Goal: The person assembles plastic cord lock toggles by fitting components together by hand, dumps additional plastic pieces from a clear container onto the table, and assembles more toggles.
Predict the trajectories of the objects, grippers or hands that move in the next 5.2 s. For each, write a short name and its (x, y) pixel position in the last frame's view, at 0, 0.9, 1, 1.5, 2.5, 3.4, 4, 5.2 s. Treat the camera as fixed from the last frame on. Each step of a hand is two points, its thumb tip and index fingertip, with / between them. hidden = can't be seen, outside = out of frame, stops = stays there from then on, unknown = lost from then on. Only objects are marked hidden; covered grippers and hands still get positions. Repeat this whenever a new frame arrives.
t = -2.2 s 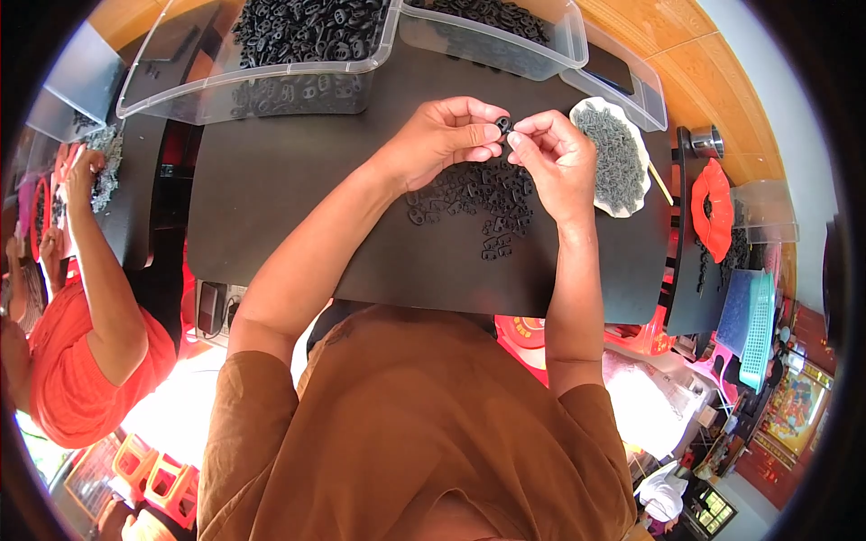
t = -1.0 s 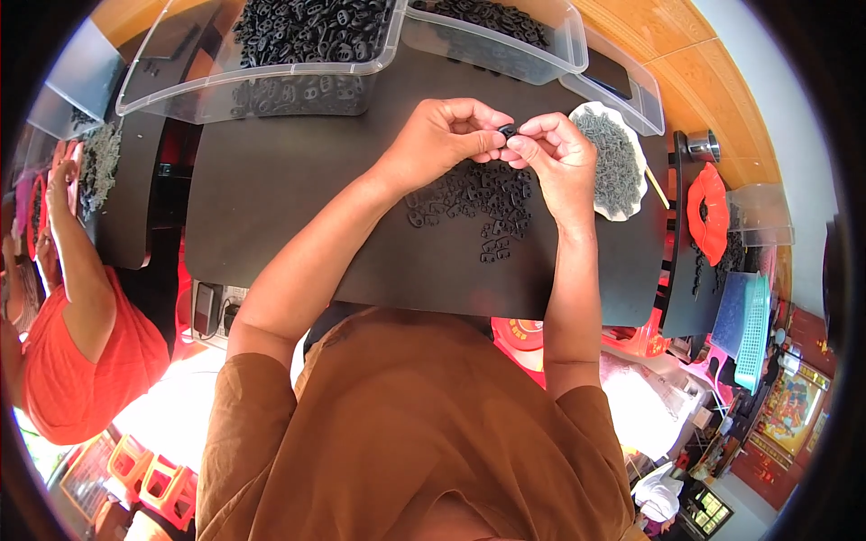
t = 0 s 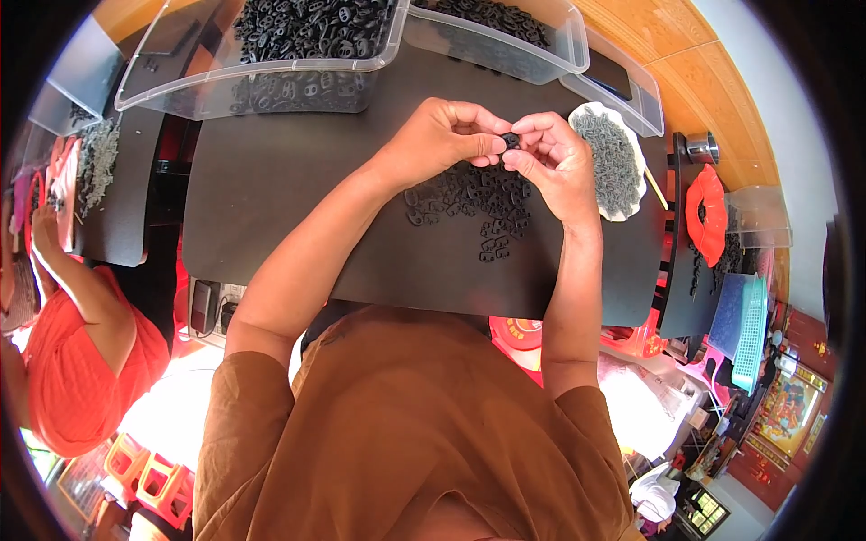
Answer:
left hand: (500, 143)/(506, 134) (497, 155)/(501, 148) (497, 149)/(504, 143) (499, 138)/(502, 133) (503, 149)/(503, 128) (499, 144)/(511, 129) (473, 117)/(480, 100) (495, 138)/(497, 135)
right hand: (507, 156)/(514, 133) (506, 164)/(505, 145) (510, 160)/(509, 141) (511, 150)/(508, 132) (512, 143)/(512, 126) (511, 140)/(517, 136) (555, 24)/(566, 5) (611, 146)/(614, 147)

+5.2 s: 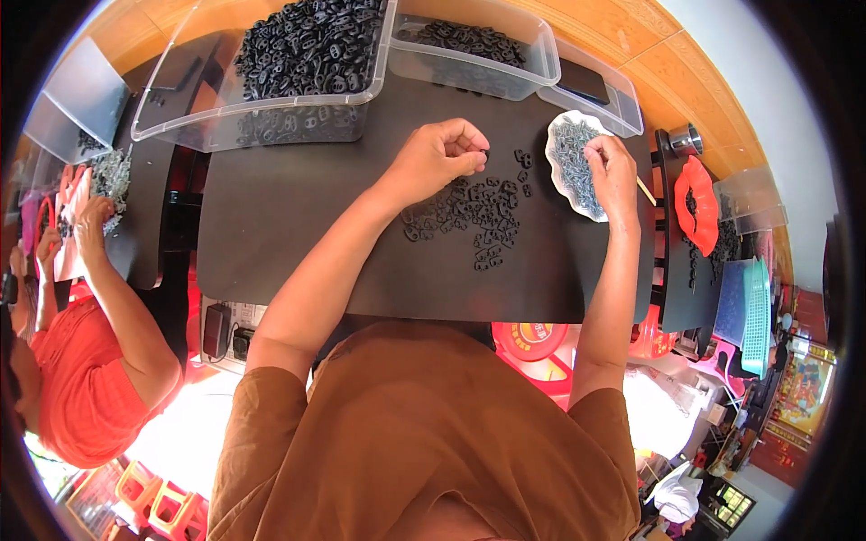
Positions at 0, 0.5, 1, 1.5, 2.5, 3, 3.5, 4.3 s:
black plastic toggle plunger: (486, 153) (481, 144) (483, 146) (486, 152) (486, 144) (488, 134) (553, 126) (500, 142)
left hand: (479, 155)/(481, 153) (475, 149)/(480, 142) (478, 150)/(479, 142) (477, 154)/(479, 140) (482, 150)/(477, 142) (485, 141)/(480, 133) (514, 156)/(526, 149) (468, 127)/(477, 113)
right hand: (591, 150)/(594, 151) (585, 145)/(586, 136) (504, 137)/(502, 134) (495, 149)/(497, 144) (491, 149)/(490, 136) (492, 142)/(491, 130) (559, 127)/(556, 122) (505, 140)/(502, 136)

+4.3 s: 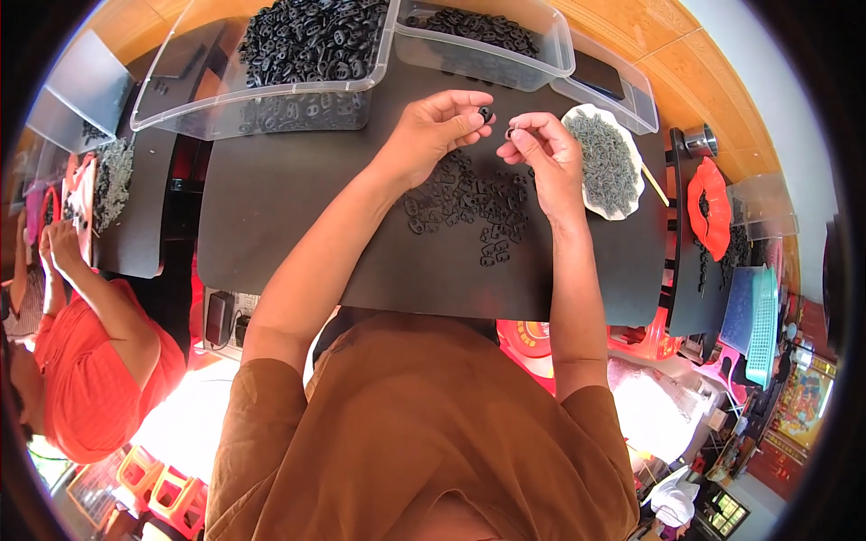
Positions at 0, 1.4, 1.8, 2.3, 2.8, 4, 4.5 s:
black plastic cord lock toggle: (484, 114) (490, 124) (493, 126) (495, 131) (496, 138) (502, 134) (505, 135)
left hand: (478, 116)/(487, 102) (481, 126)/(490, 119) (481, 126)/(494, 120) (487, 130)/(496, 122) (489, 141)/(496, 133) (498, 150)/(501, 128) (494, 147)/(503, 130)
right hand: (516, 130)/(513, 127) (512, 135)/(512, 127) (505, 140)/(507, 136) (501, 145)/(506, 142) (498, 150)/(507, 146) (507, 143)/(510, 128) (507, 145)/(514, 133)

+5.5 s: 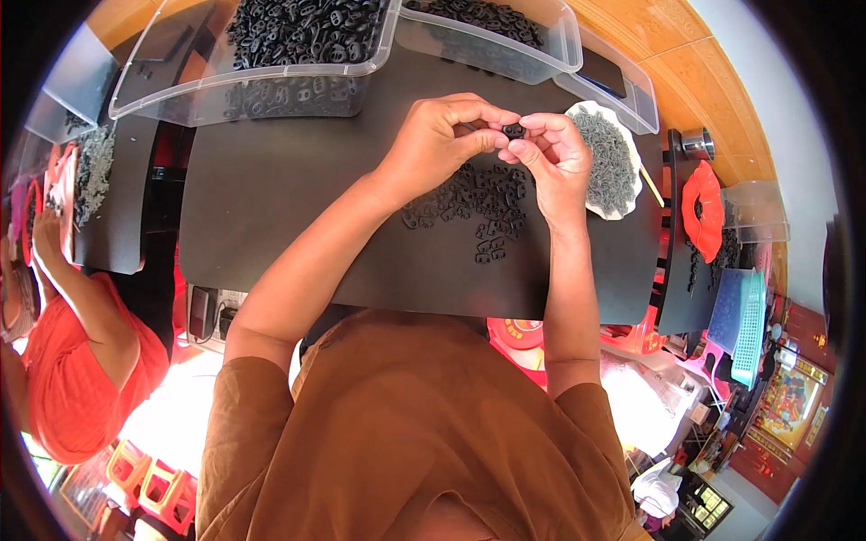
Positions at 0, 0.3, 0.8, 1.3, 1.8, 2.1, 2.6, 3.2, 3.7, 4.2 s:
black plastic cord lock toggle: (514, 131) (514, 134) (517, 136) (518, 137) (520, 127) (541, 74) hidden hidden hidden hidden
pile of small black plastic plungers: (471, 200) (471, 200) (471, 200) (471, 200) (471, 200) (471, 200) (471, 200) (491, 209) (502, 204) (495, 195)
left hand: (499, 138)/(512, 122) (504, 143)/(518, 124) (504, 141)/(518, 126) (505, 141)/(522, 131) (505, 132)/(520, 116) (473, 104)/(483, 89) (487, 129)/(497, 111) (463, 229)/(481, 167) (492, 268)/(529, 226) (517, 193)/(537, 174)
right hand: (513, 141)/(520, 124) (510, 144)/(524, 130) (511, 144)/(528, 134) (515, 144)/(528, 137) (517, 134)/(531, 126) (539, 79)/(546, 67) (548, 139)/(546, 129) (486, 232)/(517, 164) (581, 181)/(590, 174) (595, 159)/(598, 157)

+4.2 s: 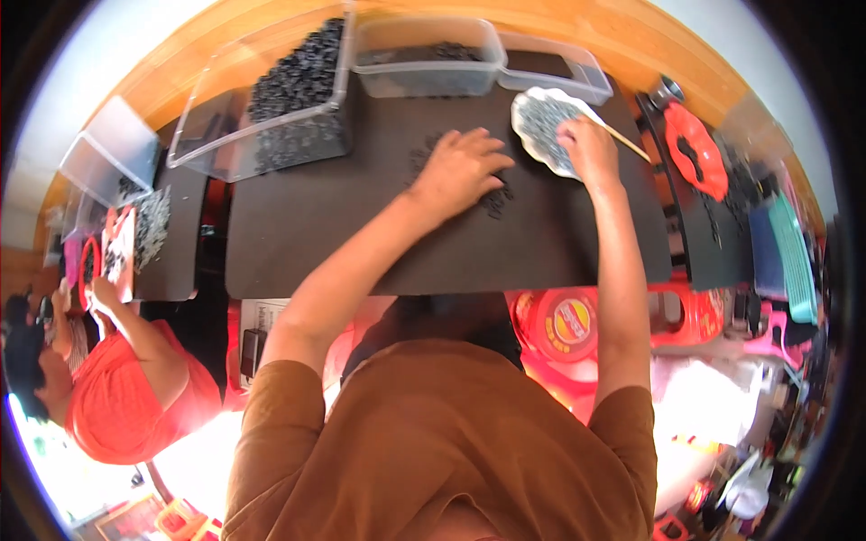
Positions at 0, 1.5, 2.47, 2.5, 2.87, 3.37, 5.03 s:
large clear bin of black plastic pieces: (271, 100) (221, 102) (226, 119) (227, 120) (236, 118) (224, 129) hidden
pile of small black plastic plungers: (460, 176) (428, 190) stops
left hand: (495, 183)/(506, 161) (162, 106)/(171, 72) (160, 94)/(176, 45) (160, 92)/(176, 45) (161, 88)/(177, 44) (149, 98)/(168, 45) unknown
right hand: (564, 140)/(565, 137) (347, 137)/(352, 81) (284, 138)/(287, 99) (289, 141)/(289, 104) (317, 148)/(309, 129) (348, 138)/(338, 126) (440, 321)/(430, 313)

